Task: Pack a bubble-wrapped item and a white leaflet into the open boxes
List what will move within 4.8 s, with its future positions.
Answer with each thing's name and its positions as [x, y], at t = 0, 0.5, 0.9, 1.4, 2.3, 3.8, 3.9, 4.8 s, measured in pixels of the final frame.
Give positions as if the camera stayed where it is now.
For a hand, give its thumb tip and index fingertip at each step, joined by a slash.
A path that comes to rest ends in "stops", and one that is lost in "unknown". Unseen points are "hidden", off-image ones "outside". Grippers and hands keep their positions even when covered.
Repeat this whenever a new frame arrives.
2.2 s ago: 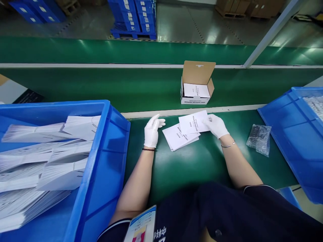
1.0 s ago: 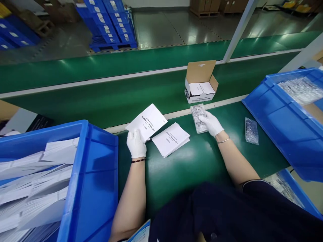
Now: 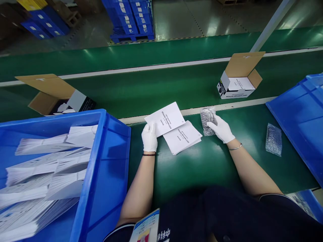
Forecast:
white printed leaflet: [165, 119] [165, 119] [166, 119] [166, 119] [166, 120] [168, 113] [164, 113] [176, 89]
bubble-wrapped item: [208, 122] [208, 121] [208, 121] [209, 121] [209, 122] [146, 95] [146, 95] hidden
white printed leaflet: [182, 137] [182, 137] [182, 137] [182, 137] [182, 137] [182, 137] [182, 137] [191, 132]
left hand: [154, 122]/[156, 121] [154, 122]/[157, 122] [154, 122]/[157, 122] [154, 122]/[157, 122] [154, 122]/[157, 123] [145, 121]/[144, 115] [144, 121]/[145, 116] [153, 122]/[156, 116]
right hand: [207, 123]/[208, 116] [207, 123]/[209, 116] [207, 123]/[209, 115] [207, 123]/[209, 115] [207, 123]/[209, 116] [149, 131]/[146, 126] [147, 127]/[144, 125] [198, 128]/[200, 121]

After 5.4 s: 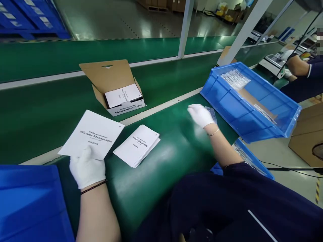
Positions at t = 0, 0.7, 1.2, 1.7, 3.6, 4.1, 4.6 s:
white printed leaflet: [93, 137] [92, 136] [92, 135] [92, 135] [86, 140] [91, 141] [91, 140]
bubble-wrapped item: [210, 115] [177, 115] [166, 117] [167, 118] [167, 112] stops
left hand: [91, 144]/[80, 136] [87, 143]/[82, 138] [87, 143]/[82, 137] [89, 142]/[81, 134] [71, 151]/[80, 148] [80, 148]/[70, 142] [79, 149]/[77, 144]
right hand: [188, 111]/[188, 110] [179, 123]/[172, 114] [166, 122]/[161, 117] [169, 124]/[163, 119] [167, 110]/[162, 106] stops

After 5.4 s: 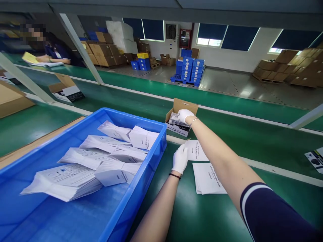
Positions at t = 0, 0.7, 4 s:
white printed leaflet: [196, 151] [191, 142] [268, 148]
bubble-wrapped item: [178, 120] [192, 125] hidden
left hand: [186, 148]/[188, 145] [180, 141]/[182, 137] [202, 159]/[201, 154]
right hand: [175, 117]/[179, 116] [188, 145]/[183, 142] [292, 241]/[278, 223]

